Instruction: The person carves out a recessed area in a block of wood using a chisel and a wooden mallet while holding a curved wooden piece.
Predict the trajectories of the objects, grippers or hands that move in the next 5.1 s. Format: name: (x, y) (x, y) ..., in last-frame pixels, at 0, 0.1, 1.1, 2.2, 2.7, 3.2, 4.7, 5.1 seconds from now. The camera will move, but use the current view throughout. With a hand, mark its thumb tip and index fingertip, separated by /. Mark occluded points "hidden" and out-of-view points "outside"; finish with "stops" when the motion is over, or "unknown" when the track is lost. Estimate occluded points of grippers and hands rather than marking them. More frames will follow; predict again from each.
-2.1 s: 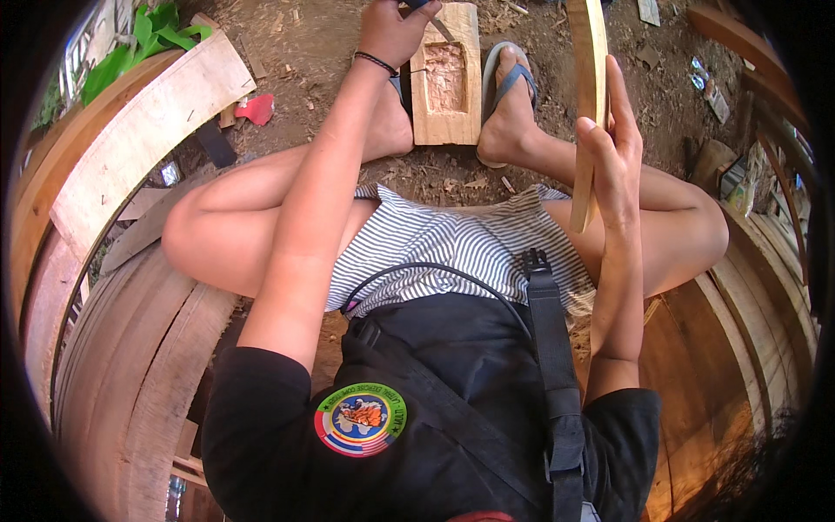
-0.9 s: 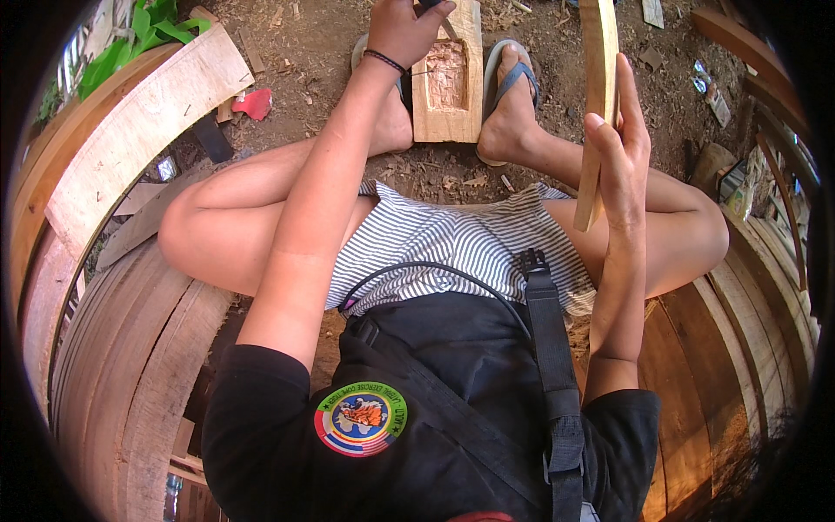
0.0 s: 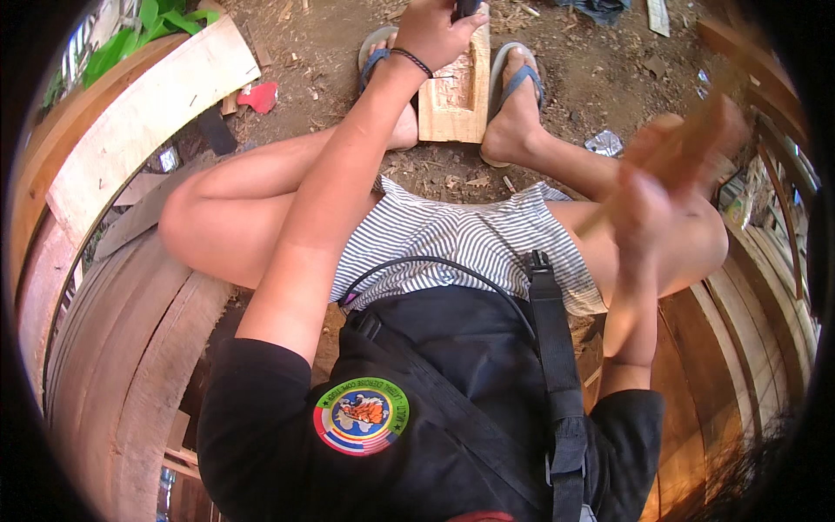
blue-handled chisel: (465, 9) (454, 10) (469, 16) (437, 2) outside outside outside outside
curved pale wooden plank: (705, 111) (534, 69) (616, 65) (591, 79) (564, 55) (612, 79) (699, 38) (692, 50)
left hand: (476, 18)/outside (478, 20)/outside (492, 23)/(473, 7) (460, 13)/outside outside outside (486, 9)/outside (489, 13)/outside
right hand: (605, 152)/(651, 74) (571, 153)/(603, 73) (599, 102)/(631, 64) (581, 124)/(616, 72) (558, 119)/(599, 48) (598, 116)/(628, 69) (642, 44)/outside (709, 54)/(655, 29)

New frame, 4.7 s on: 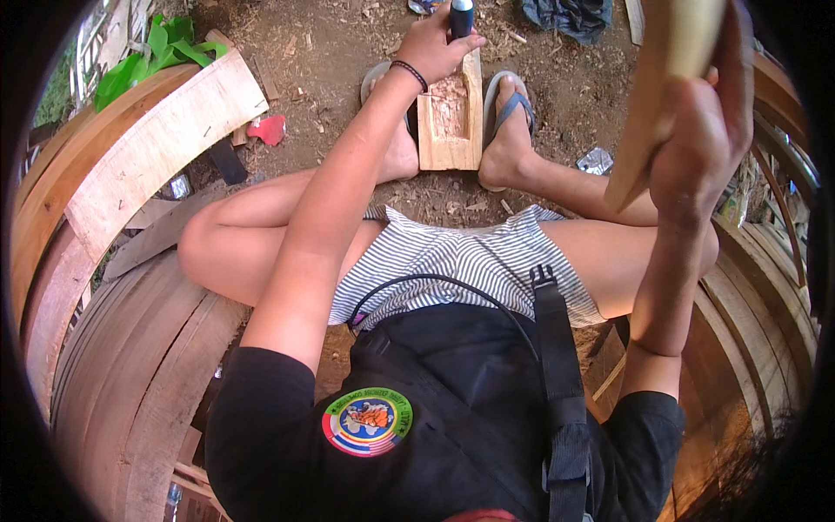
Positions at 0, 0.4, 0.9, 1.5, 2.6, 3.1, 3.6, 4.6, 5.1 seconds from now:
blue-handled chisel: (461, 25) (462, 27) (456, 25) (429, 11) (436, 26) (462, 28) (467, 36) (414, 53) (437, 51)
curved pale wooden plank: (668, 59) (666, 69) (581, 96) (569, 111) (564, 109) (555, 106) (546, 67) (594, 97) (587, 102)
left hand: (482, 43)/(467, 28) (485, 47)/(467, 27) (477, 37)/(463, 28) outside (453, 26)/(440, 20) (479, 41)/(468, 33) (483, 43)/(477, 20) (420, 52)/(395, 43) (459, 55)/(430, 45)
right hand: (615, 73)/(631, 12) (680, 71)/(632, 54) (600, 131)/(581, 149) (590, 137)/(569, 149) (586, 132)/(562, 144) (577, 134)/(560, 144) (595, 102)/(593, 113) (615, 114)/(581, 129) (613, 114)/(578, 127)

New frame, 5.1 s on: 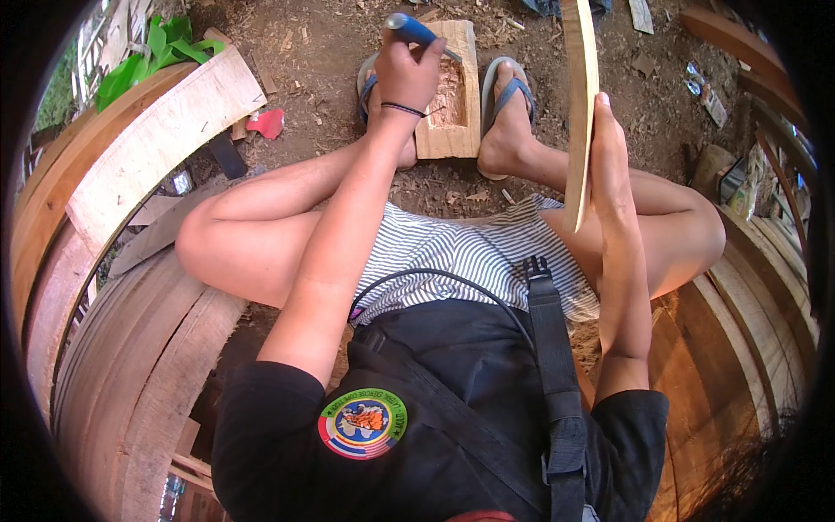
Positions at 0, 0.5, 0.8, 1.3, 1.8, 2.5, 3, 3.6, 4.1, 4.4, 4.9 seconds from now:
blue-handled chisel: (425, 38) (459, 35) (418, 41) (363, 54) (402, 44) (377, 65) (362, 79) (387, 51) (428, 28) stops
curved pale wooden plank: (582, 81) (533, 66) (478, 47) (585, 99) (555, 98) (519, 70) (567, 91) (545, 93) (553, 95) (551, 90) (548, 90)
left hand: (448, 40)/(418, 32) (476, 40)/(455, 26) (457, 38)/(443, 23) (359, 46)/(350, 48) (407, 39)/(392, 37) (465, 56)/(450, 40) (348, 67)/(346, 72) (398, 41)/(376, 37) (437, 36)/(436, 8) (436, 40)/(439, 26) (437, 37)/(437, 24)
right hand: (609, 92)/(575, 107) (585, 97)/(588, 112) (571, 100)/(568, 124) (604, 109)/(565, 130) (583, 105)/(547, 138) (584, 98)/(586, 122) (592, 95)/(562, 117) (573, 97)/(549, 125) (573, 96)/(552, 121) stops

